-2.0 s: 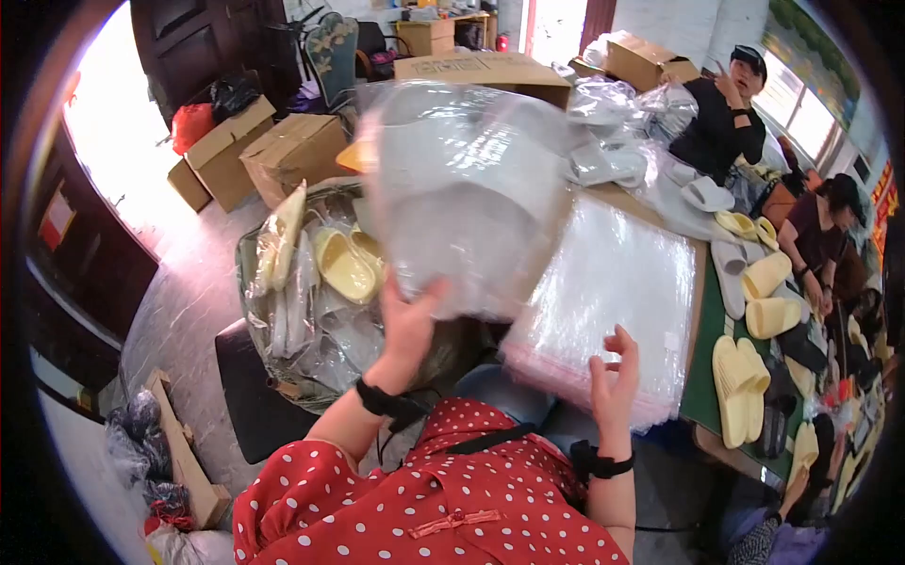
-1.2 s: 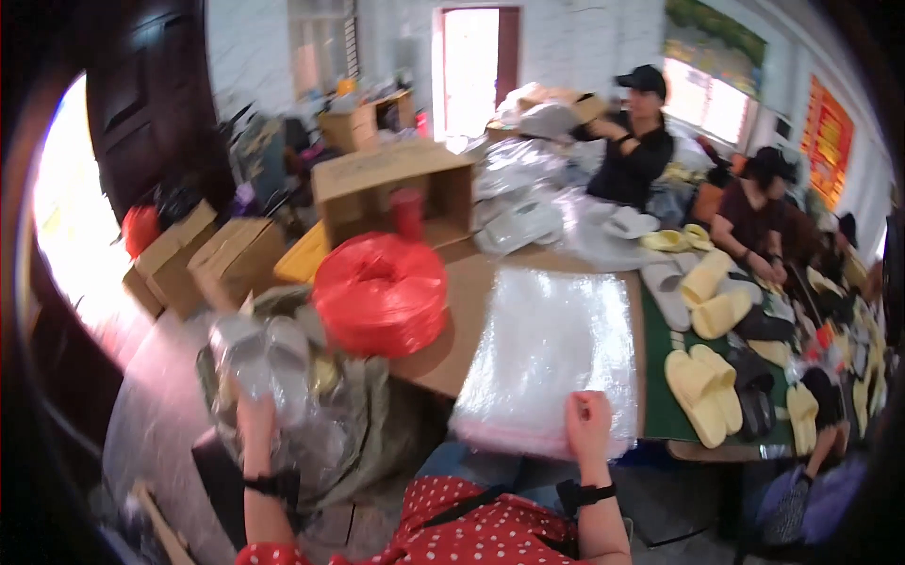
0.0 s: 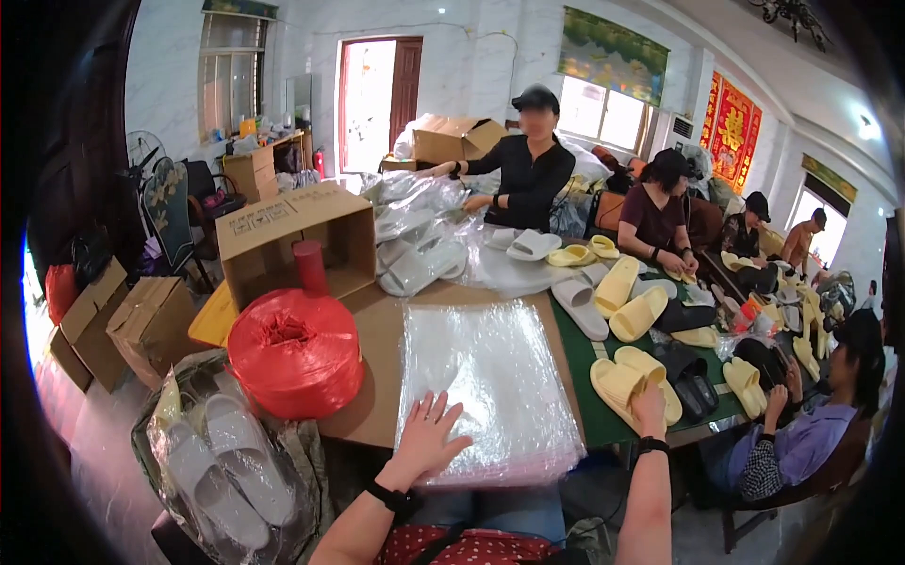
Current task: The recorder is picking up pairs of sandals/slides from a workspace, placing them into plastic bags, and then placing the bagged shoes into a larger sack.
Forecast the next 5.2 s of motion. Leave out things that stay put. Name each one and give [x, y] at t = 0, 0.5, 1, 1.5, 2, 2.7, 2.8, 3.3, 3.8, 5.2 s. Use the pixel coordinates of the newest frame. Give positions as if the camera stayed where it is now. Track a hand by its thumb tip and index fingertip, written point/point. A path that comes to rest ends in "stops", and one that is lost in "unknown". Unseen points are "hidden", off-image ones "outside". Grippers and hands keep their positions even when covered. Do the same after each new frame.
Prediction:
pair of yellow slides: [633, 387] [621, 395] [499, 403] [534, 405] [590, 418] [599, 448] [598, 442] [612, 449] [603, 451] [539, 464]
left hand: [469, 441]/[458, 405] [469, 439]/[458, 405] [464, 436]/[457, 405] [468, 438]/[456, 403] [468, 443]/[458, 405] [488, 461]/[485, 422] [489, 468]/[491, 425] [478, 437]/[483, 425] [477, 407]/[479, 402] [497, 443]/[511, 418]
right hand: [634, 395]/[647, 385] [632, 393]/[638, 399] [509, 405]/[520, 407] [536, 399]/[548, 404] [596, 423]/[602, 429] [606, 450]/[609, 445] [604, 449]/[608, 443] [613, 457]/[618, 440] [602, 462]/[609, 447] [531, 468]/[541, 461]

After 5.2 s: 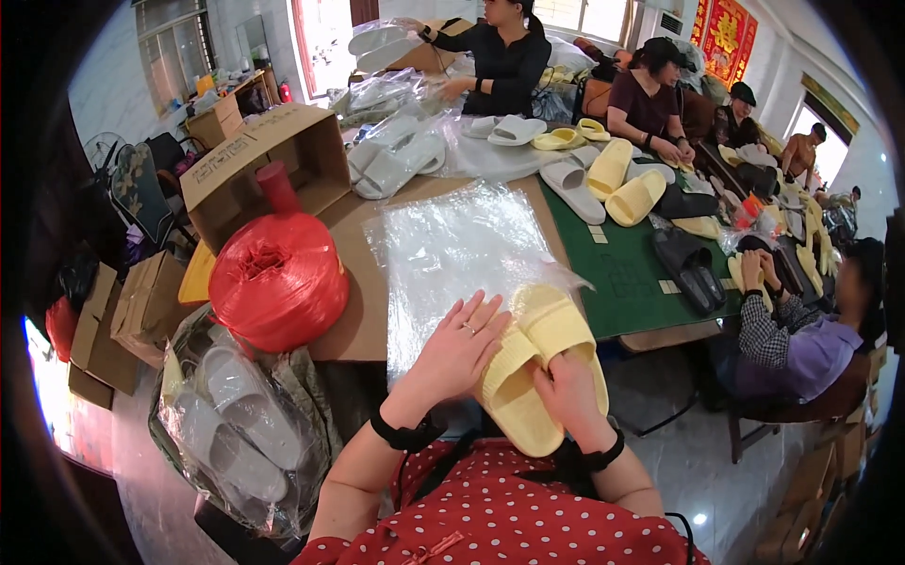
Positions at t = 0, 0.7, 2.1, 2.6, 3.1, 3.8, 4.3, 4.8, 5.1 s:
pair of yellow slides: [542, 364] [511, 351] [509, 348] [537, 352] [546, 352] [507, 303] [465, 268] stops
clear plastic bag: [467, 268] [453, 269] [470, 278] [447, 265] [451, 257] [491, 293] [474, 282] stops
left hand: [494, 343]/[506, 314] [505, 358]/[529, 328] [533, 369]/[560, 345] [471, 306]/[478, 275] [479, 306]/[490, 273] [541, 384]/[565, 355] [494, 376]/[495, 324] [414, 335]/[412, 360] [430, 352]/[423, 360]
right hand: [534, 369]/[544, 361] [516, 361]/[523, 356] [521, 361]/[521, 347] [539, 358]/[553, 363] [541, 369]/[553, 362] [510, 346]/[513, 317] [464, 289]/[478, 265] [614, 345]/[603, 347] [549, 342]/[543, 325]

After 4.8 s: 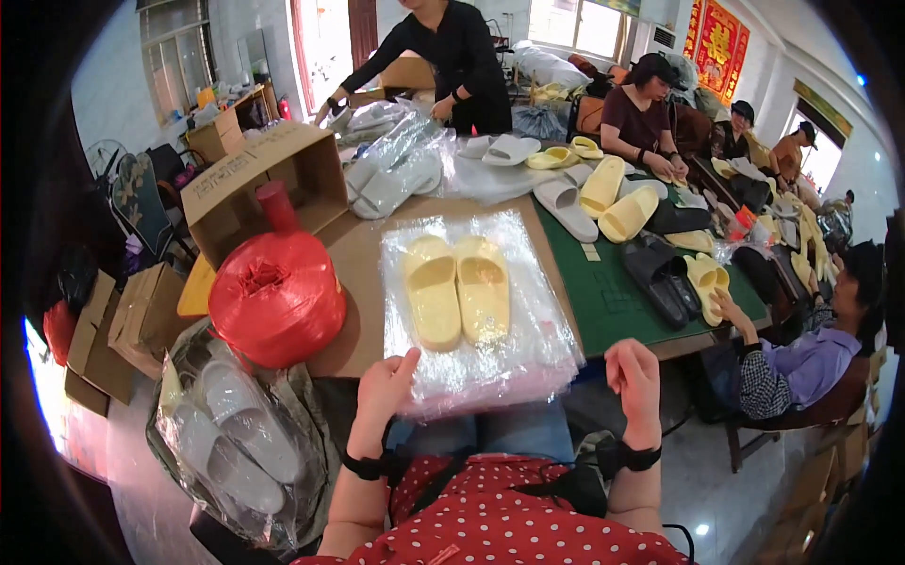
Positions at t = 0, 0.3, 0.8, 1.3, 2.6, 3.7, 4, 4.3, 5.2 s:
pair of yellow slides: [457, 290] [457, 290] [457, 290] [457, 290] [462, 301] [449, 286] [255, 337] [154, 419] [205, 369]
clear plastic bag: [470, 308] [469, 310] [470, 308] [471, 310] [469, 304] [450, 285] [261, 342] [156, 424] [206, 372]
left hand: [412, 355]/[411, 378] [427, 371]/[421, 379] [420, 367]/[418, 375] [401, 359]/[408, 363] [456, 358]/[430, 322] [438, 360]/[389, 313] [245, 408]/[207, 381] [148, 444]/[118, 418] [214, 384]/[186, 372]
right hand: [606, 363]/[596, 365] [544, 361]/[538, 344] [557, 330]/[570, 321] [563, 337]/[560, 340] [492, 348]/[511, 313] [495, 353]/[512, 314] [425, 396]/[430, 333] [451, 375]/[448, 346] [505, 356]/[502, 351]

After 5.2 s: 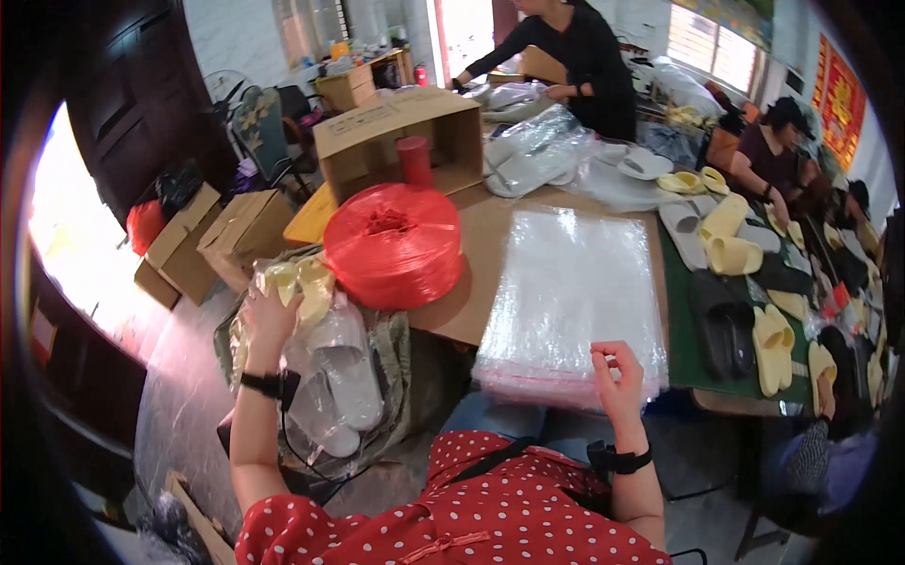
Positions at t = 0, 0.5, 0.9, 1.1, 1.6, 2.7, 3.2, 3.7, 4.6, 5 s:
pair of black slides: [723, 323] [723, 323] [723, 323] [717, 317] [709, 331] [582, 288] [591, 292] [577, 293] [581, 282] [583, 287]
left hand: [302, 302]/[275, 285] [548, 382]/[558, 327] [555, 338]/[554, 300] [551, 340]/[550, 304] [556, 340]/[552, 303] [550, 346]/[545, 316] [544, 357]/[537, 330] [518, 354]/[522, 333] [523, 329]/[526, 307] [527, 329]/[529, 307]
right hand: [597, 353]/[596, 347] [629, 359]/[637, 346] [696, 339]/[711, 329] [715, 326]/[737, 321] [716, 332]/[722, 341] [600, 321]/[609, 298] [607, 340]/[611, 323] [597, 347]/[601, 329] [600, 323]/[604, 313] [602, 324]/[606, 315]

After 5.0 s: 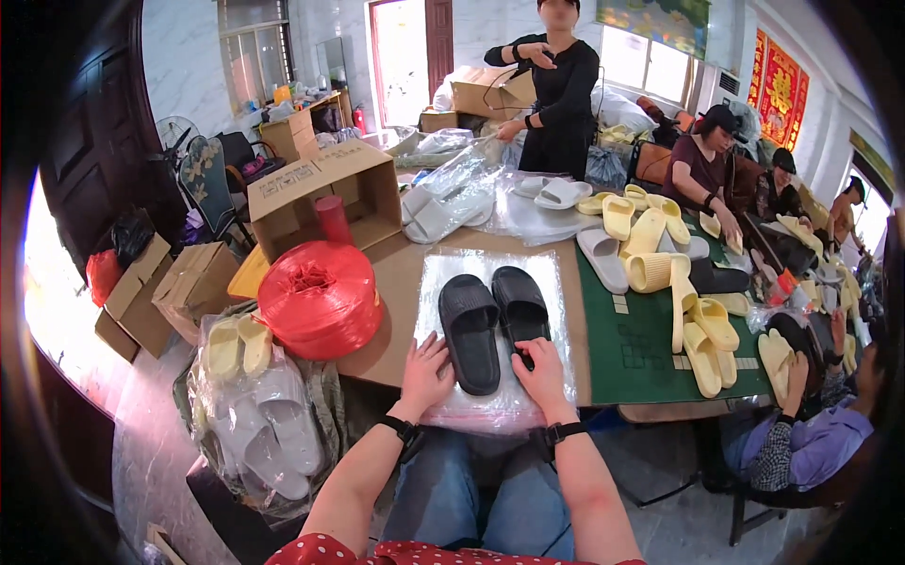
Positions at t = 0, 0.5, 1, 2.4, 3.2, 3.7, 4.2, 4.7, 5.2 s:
large green woven sack: [264, 414] [264, 414] [264, 414] [264, 414] [256, 403] [255, 410] [255, 399] [267, 401] [231, 390]
left hand: [450, 368]/[449, 348] [450, 372]/[449, 351] [449, 388]/[448, 370] [312, 505]/[301, 496] [260, 500]/[270, 504] [256, 511]/[267, 511] [221, 449]/[218, 465] [195, 411]/[192, 413] [166, 411]/[173, 413]
right hand: [518, 356]/[522, 348] [519, 358]/[522, 348] [516, 370]/[520, 355] [504, 356]/[513, 336] [376, 471]/[391, 470] [339, 501]/[343, 511] [369, 464]/[371, 467] [383, 474]/[385, 477] [357, 461]/[357, 472]

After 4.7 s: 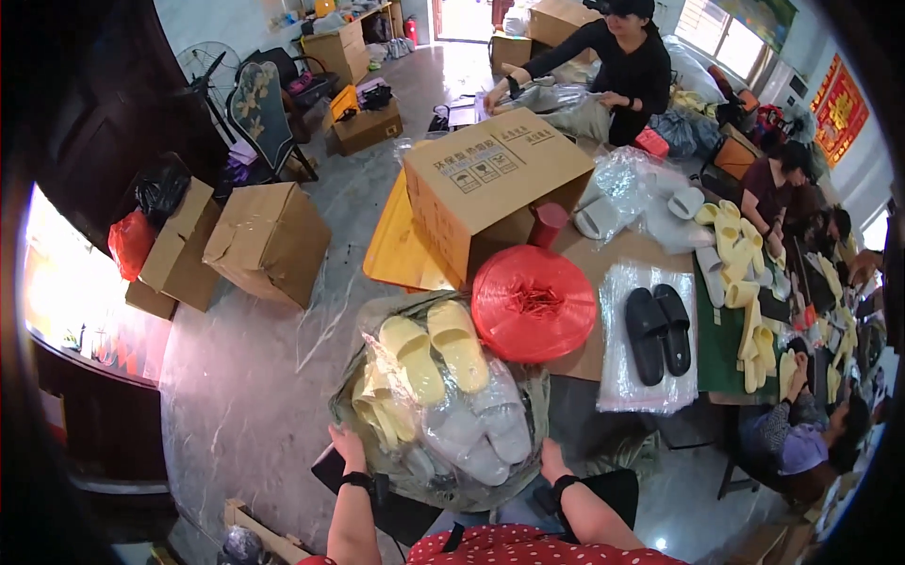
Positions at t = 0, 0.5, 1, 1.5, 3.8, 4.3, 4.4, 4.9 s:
roll of red plastic twine: [533, 304] [533, 304] [524, 306] [538, 310] [565, 302] stops
large green woven sack: [441, 401] [440, 416] [438, 414] [439, 415] [425, 437] [428, 440] [427, 453] [430, 533]
left hand: [341, 423]/[331, 422] [331, 447]/[330, 441] [338, 435]/[338, 434] [337, 436]/[329, 432] [299, 399]/[303, 394] [324, 361]/[335, 359] [328, 373]/[339, 367] [348, 459]/[352, 430]
right hand: [539, 439]/[535, 439] [553, 442]/[546, 449] [501, 363]/[521, 322] [536, 364]/[540, 320] [545, 463]/[548, 449] [525, 507]/[522, 497] [506, 525]/[503, 515] outside

